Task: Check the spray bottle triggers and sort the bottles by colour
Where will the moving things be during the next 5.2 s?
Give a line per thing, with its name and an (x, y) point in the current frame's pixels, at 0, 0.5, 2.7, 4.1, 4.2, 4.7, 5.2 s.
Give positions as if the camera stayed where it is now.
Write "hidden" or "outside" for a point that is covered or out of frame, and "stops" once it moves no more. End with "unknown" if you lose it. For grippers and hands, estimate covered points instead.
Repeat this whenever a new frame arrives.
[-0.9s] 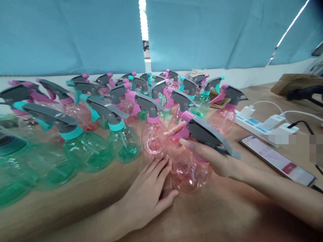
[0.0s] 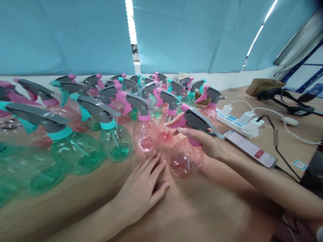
pink spray bottle with grey and pink trigger head: (189, 147) hidden (202, 155) (199, 154) (198, 154) (196, 160) (199, 163)

